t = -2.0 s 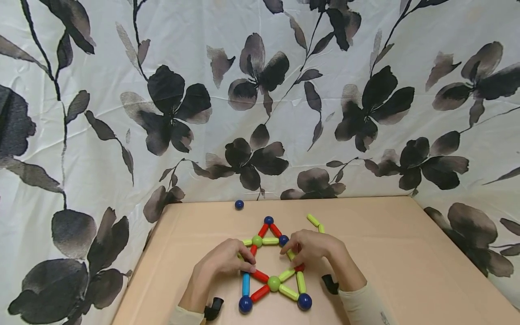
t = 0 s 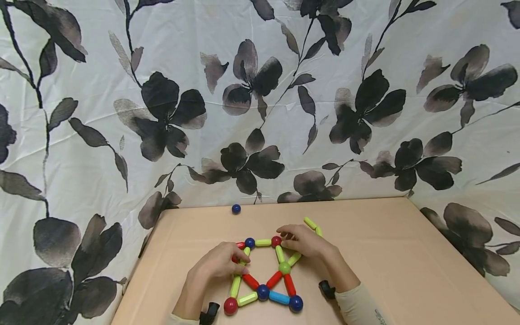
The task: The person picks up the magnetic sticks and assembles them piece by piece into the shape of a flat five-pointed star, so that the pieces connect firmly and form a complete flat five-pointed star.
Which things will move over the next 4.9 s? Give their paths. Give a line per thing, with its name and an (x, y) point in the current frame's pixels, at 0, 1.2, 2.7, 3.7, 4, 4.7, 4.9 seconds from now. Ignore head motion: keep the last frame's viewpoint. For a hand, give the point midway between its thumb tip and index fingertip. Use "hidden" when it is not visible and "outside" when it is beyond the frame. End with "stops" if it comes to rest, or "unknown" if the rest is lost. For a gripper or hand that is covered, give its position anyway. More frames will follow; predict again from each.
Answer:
lime green magnetic stick: (318, 231) (320, 237) (272, 224) (269, 228) stops
right hand: (278, 240) (314, 232) (267, 222) (265, 227) (266, 227) (269, 225) (272, 219)

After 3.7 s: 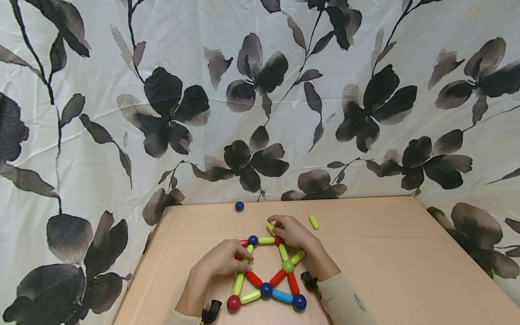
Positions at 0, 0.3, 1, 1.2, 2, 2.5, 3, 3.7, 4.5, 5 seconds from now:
lime green magnetic stick: (314, 222) (314, 222) (314, 222) (314, 222) hidden hidden (310, 219) (284, 212) (267, 221) (258, 227)
right hand: (268, 227) (268, 227) (271, 225) (275, 219) (301, 207) (306, 215) (308, 223) (281, 211) (263, 219) (255, 225)

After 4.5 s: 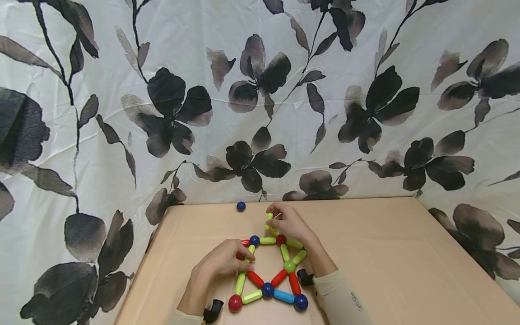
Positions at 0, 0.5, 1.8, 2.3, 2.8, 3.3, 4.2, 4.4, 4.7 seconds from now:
lime green magnetic stick: (269, 221) (260, 227) stops
dark blue magnetic ball: (241, 207) (241, 207) (241, 207) (241, 207) (241, 207) (247, 211) (265, 218) stops
right hand: (265, 219) (257, 225) (259, 227) (258, 223) (238, 208) (243, 217) (260, 222) (262, 222) (266, 226)

